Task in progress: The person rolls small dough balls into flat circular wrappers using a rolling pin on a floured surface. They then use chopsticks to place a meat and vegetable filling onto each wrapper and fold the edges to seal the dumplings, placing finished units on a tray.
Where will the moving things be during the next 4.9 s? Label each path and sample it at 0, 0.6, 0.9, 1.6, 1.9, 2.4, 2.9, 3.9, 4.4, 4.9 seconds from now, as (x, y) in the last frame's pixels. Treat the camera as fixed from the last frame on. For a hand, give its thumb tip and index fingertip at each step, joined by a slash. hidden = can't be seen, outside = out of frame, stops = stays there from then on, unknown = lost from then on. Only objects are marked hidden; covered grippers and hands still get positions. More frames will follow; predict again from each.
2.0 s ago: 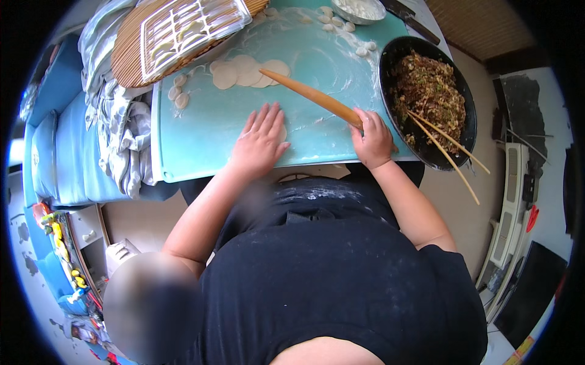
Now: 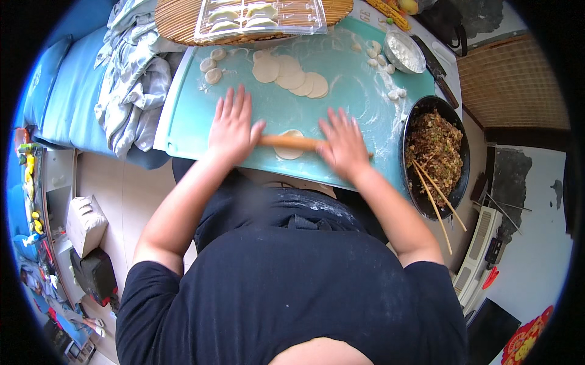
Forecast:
wooden rolling pin: (292, 142) (292, 143) (293, 158) (304, 163) (303, 162) (303, 162) (303, 160) (312, 159) (305, 155) (305, 140)
piece of white dough: (290, 145) (291, 142) (293, 141) (294, 142) (293, 143) (297, 143) (284, 76) stops
piece of white dough: (260, 56) (260, 56) (260, 56) (260, 56) (260, 56) (260, 56) (244, 55) (299, 145) (300, 143) (296, 148)
left hand: (259, 122)/(245, 94) (255, 117)/(240, 92) (257, 136)/(244, 110) (295, 131)/(293, 123) (292, 133)/(292, 125) (297, 130)/(296, 124) (257, 53)/(245, 52) (280, 146)/(285, 118) (277, 143)/(273, 118) (280, 127)/(274, 98)
right hand: (319, 144)/(321, 118) (318, 154)/(320, 127) (322, 175)/(322, 147) (336, 174)/(337, 160) (335, 174)/(336, 160) (334, 174)/(335, 160) (334, 174)/(336, 160) (330, 171)/(333, 154) (321, 165)/(324, 138) (329, 148)/(332, 123)

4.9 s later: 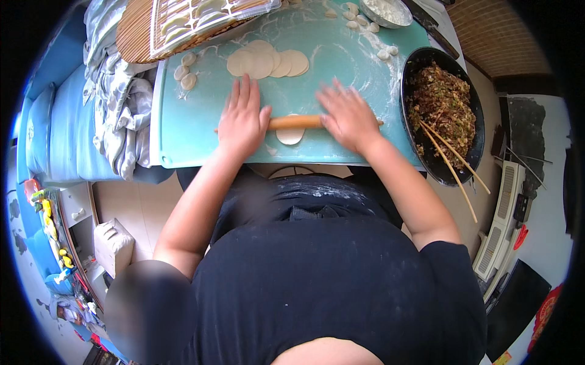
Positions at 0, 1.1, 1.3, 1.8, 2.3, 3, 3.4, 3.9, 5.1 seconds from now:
wooden rolling pin: (297, 121) (299, 141) (288, 113) (291, 124) (300, 145) (286, 108) (301, 147) (297, 146) (297, 150)
piece of white dough: (290, 132) (291, 128) (288, 131) (285, 130) (289, 129) (289, 128) (290, 130) (291, 133) (265, 72)
left hand: (267, 115)/(254, 87) (258, 131)/(242, 103) (250, 94)/(227, 72) (250, 109)/(229, 86) (260, 140)/(240, 114) (240, 86)/(216, 70) (288, 120)/(282, 115) (288, 114)/(284, 107) (252, 119)/(250, 97)
right hand: (324, 125)/(322, 98) (318, 147)/(315, 116) (314, 108)/(314, 80) (325, 127)/(324, 99) (335, 152)/(333, 122) (324, 105)/(325, 76) (338, 150)/(337, 135) stops

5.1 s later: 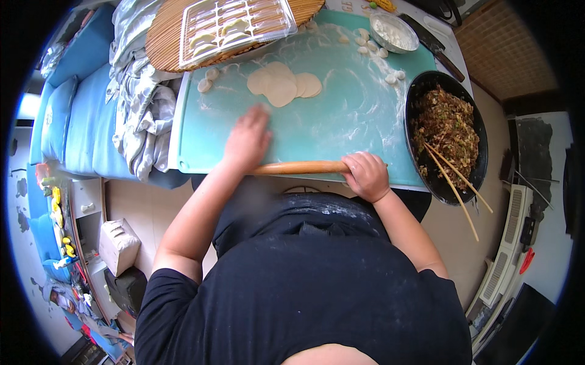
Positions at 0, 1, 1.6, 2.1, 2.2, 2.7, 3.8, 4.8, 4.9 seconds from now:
wooden rolling pin: (306, 167) (307, 135) (315, 153) (312, 139) (314, 138) (315, 155) (315, 144) (312, 138) (312, 157)
left hand: (267, 136)/(265, 114) (276, 132)/(264, 108) (279, 149)/(272, 125) (277, 129)/(265, 106) (277, 127)/(265, 103) (304, 152)/(301, 136) (282, 130)/(273, 102) (278, 120)/(260, 96) (277, 145)/(263, 119)
right hand: (346, 172)/(345, 158) (335, 135)/(335, 112) (337, 159)/(337, 131) (329, 139)/(331, 115) (334, 137)/(338, 113) (335, 165)/(336, 148) (332, 143)/(339, 120) (339, 137)/(341, 112) (338, 162)/(338, 135)

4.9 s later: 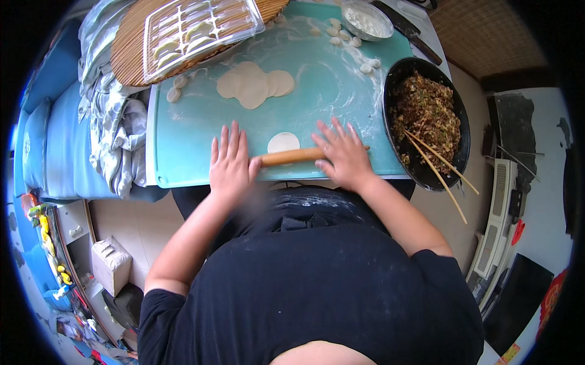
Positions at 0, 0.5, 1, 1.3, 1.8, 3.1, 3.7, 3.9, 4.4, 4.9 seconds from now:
wooden rolling pin: (291, 156) (294, 157) (297, 163) (299, 166) (297, 162) (289, 129) (290, 142) (287, 125) (290, 137) (289, 150)
piece of white dough: (283, 144) (285, 145) (291, 145) (290, 138) (236, 84) stops
piece of white dough: (174, 94) (174, 94) (174, 94) (174, 94) (176, 92) (280, 136) stops
left hand: (254, 148)/(237, 122) (249, 146)/(235, 123) (283, 145)/(281, 130) (285, 130)/(279, 123) (192, 108)/(188, 94) (248, 127)/(229, 104) (246, 141)/(228, 117) (244, 113)/(222, 92) (244, 128)/(223, 105) (244, 144)/(223, 119)
right hand: (318, 158)/(316, 130) (321, 160)/(316, 134) (330, 168)/(328, 148) (336, 169)/(335, 154) (336, 166)/(335, 151) (311, 126)/(313, 100) (310, 142)/(310, 113) (313, 123)/(317, 99) (316, 138)/(318, 113) (320, 151)/(322, 127)

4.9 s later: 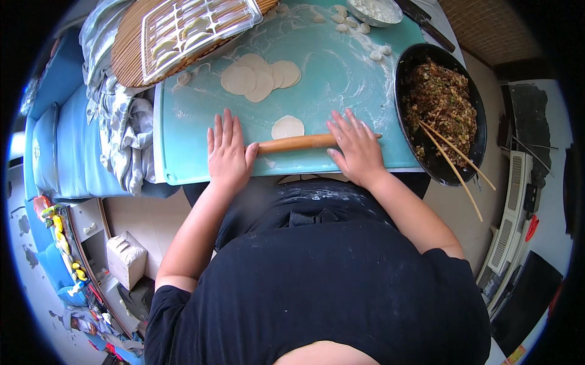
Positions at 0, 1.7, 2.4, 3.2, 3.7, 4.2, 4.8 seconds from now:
wooden rolling pin: (298, 142) (290, 134) (294, 123) (301, 153) (303, 153) (307, 151) (286, 124)
piece of white dough: (288, 129) (284, 137) (286, 136) (238, 77) stops
piece of white dough: (184, 78) (184, 78) (184, 78) (187, 80) (226, 101) (274, 131) (277, 135)
left hand: (251, 138)/(229, 114) (247, 115)/(222, 92) (250, 107)/(227, 84) (206, 74)/(198, 69) (239, 127)/(243, 113) (273, 135)/(271, 122) (246, 119)/(236, 98)
right hand: (330, 143)/(331, 118) (312, 132)/(311, 105) (324, 116)/(328, 90) (340, 158)/(337, 143) (339, 158)/(336, 142) (338, 157)/(336, 142) (313, 122)/(318, 98)

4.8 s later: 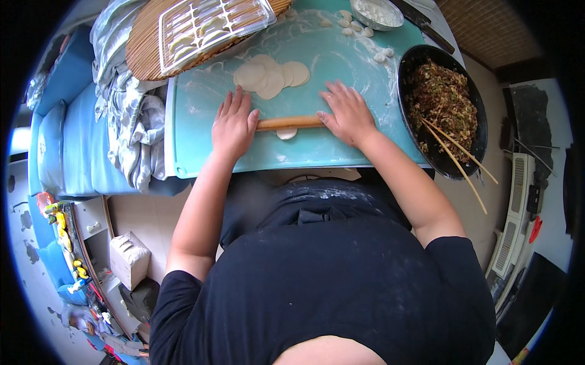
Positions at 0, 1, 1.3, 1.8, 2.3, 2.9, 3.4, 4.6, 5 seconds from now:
wooden rolling pin: (294, 122) (301, 141) (297, 133) (315, 90) (331, 89) (324, 101) (299, 123) stops
left hand: (256, 116)/(247, 97) (261, 139)/(248, 118) (279, 149)/(280, 131) (285, 162)/(289, 148) (286, 129)/(280, 121) (299, 158)/(294, 120) (263, 115)/(248, 92) (265, 121)/(249, 100) (264, 112)/(247, 91)
right hand: (320, 120)/(324, 98) (330, 137)/(329, 111) (330, 139)/(330, 121) (350, 123)/(355, 107) (361, 121)/(367, 109) (356, 125)/(361, 112) (328, 121)/(329, 99) (334, 135)/(337, 119) (331, 127)/(334, 104)

